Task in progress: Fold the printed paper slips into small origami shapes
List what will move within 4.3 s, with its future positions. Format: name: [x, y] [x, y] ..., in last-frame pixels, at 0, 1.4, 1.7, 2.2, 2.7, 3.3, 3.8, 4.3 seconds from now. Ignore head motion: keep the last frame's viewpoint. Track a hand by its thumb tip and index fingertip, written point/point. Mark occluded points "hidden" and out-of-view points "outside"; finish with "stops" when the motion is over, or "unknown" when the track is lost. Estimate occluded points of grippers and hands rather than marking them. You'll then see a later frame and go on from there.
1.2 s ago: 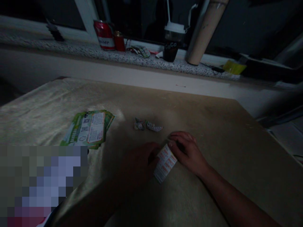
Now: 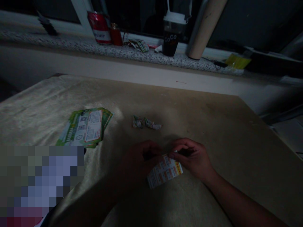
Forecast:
left hand: [162, 157]/[161, 154] [160, 158]/[160, 156] [157, 157]/[159, 159] [157, 159]/[160, 163] [160, 166]/[162, 166] [155, 166]/[163, 163] [160, 168]/[163, 167] [159, 165]/[162, 170]
right hand: [168, 155]/[172, 148] [168, 154]/[171, 147] [168, 153]/[168, 148] [165, 158]/[166, 160] [168, 174]/[167, 171] [180, 168]/[180, 167] [169, 172]/[170, 170] [159, 179]/[164, 173]

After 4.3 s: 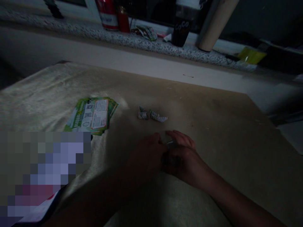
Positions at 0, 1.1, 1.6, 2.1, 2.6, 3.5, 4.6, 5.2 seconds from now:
white printed paper slip with a yellow stripe: [168, 156] [167, 138] [177, 148] [171, 143] [171, 159] [170, 158] [166, 147] [170, 146]
left hand: [162, 156]/[165, 161] [162, 133]/[159, 126] [162, 141]/[167, 140] [171, 143]/[172, 143] [173, 149]/[176, 150] [178, 155]/[176, 151] [170, 141]/[168, 142] [155, 138]/[163, 136]
right hand: [161, 169]/[167, 164] [177, 140]/[181, 129] [184, 138]/[184, 139] [176, 146]/[177, 146] [175, 150]/[177, 151] [187, 135]/[183, 131] [175, 152]/[173, 145] [179, 148]/[175, 145]

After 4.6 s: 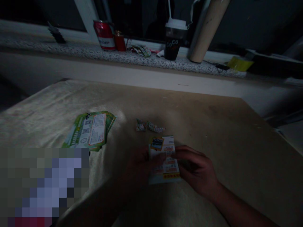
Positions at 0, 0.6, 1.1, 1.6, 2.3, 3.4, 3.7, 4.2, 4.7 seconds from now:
left hand: [168, 154]/[167, 154] [153, 151]/[161, 148] [155, 157]/[159, 148] [162, 164]/[167, 157] [161, 164]/[168, 157] [161, 165]/[167, 158] stops
right hand: [174, 165]/[171, 158] [177, 160]/[173, 157] [175, 157]/[173, 158] [171, 157]/[173, 157] [172, 151]/[171, 148] [171, 142]/[177, 145] [170, 152]/[175, 144] [171, 159]/[173, 145] [171, 144]/[175, 141]

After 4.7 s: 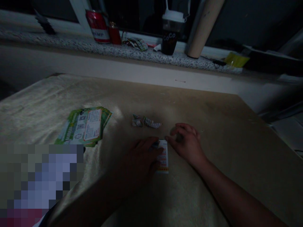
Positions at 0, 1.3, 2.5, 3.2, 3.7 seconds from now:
white printed paper slip with a yellow stripe: [162, 157] [162, 156] [158, 168] [171, 162] [172, 148]
left hand: [156, 161]/[164, 152] [155, 162]/[163, 152] [154, 145]/[155, 141] [165, 167]/[173, 153] [164, 155]/[171, 157]
right hand: [168, 140]/[172, 137] [168, 176]/[166, 141] [169, 162]/[159, 160] [172, 165]/[170, 152] [178, 155]/[173, 154]

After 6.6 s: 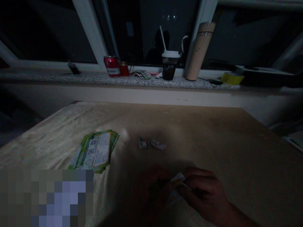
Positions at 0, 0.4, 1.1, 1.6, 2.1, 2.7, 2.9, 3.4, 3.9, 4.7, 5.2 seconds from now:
white printed paper slip with a yellow stripe: [176, 188] [175, 192] [173, 183] [174, 190] [178, 185] [181, 187] [180, 187] [178, 187] [174, 188] [175, 185] [172, 178]
left hand: [171, 184]/[172, 186] [173, 182]/[175, 188] [172, 179]/[173, 187] [173, 183]/[175, 186] [171, 180]/[176, 182] [171, 185]/[177, 187] [170, 183]/[175, 187] [170, 182]/[174, 184] [171, 182]/[171, 178] [169, 184]/[173, 185] [165, 179]/[169, 175]
right hand: [179, 187]/[178, 197] [177, 191]/[182, 206] [177, 189]/[176, 195] [178, 191]/[178, 197] [181, 186]/[181, 174] [182, 189]/[182, 191] [181, 190]/[182, 185] [182, 187]/[184, 190] [181, 189]/[184, 181] [181, 191]/[183, 186] [182, 187]/[186, 161]

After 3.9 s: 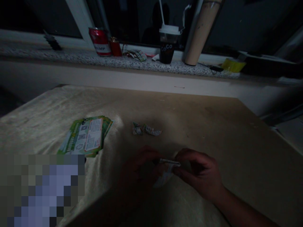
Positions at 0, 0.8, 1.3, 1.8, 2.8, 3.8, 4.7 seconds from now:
white printed paper slip with a yellow stripe: [166, 170] [167, 167] [164, 162] [168, 170] [166, 164] [177, 154] [171, 171]
left hand: [163, 165]/[164, 161] [161, 167]/[165, 167] [157, 162]/[162, 159] [160, 166]/[159, 163] [156, 153]/[157, 156] [156, 164]/[162, 162] [164, 167]/[168, 166]
right hand: [173, 171]/[176, 164] [173, 173]/[175, 168] [174, 169]/[179, 146] [174, 169]/[175, 171] [175, 170]/[169, 166] [185, 153]/[180, 161] [175, 171]/[173, 169]

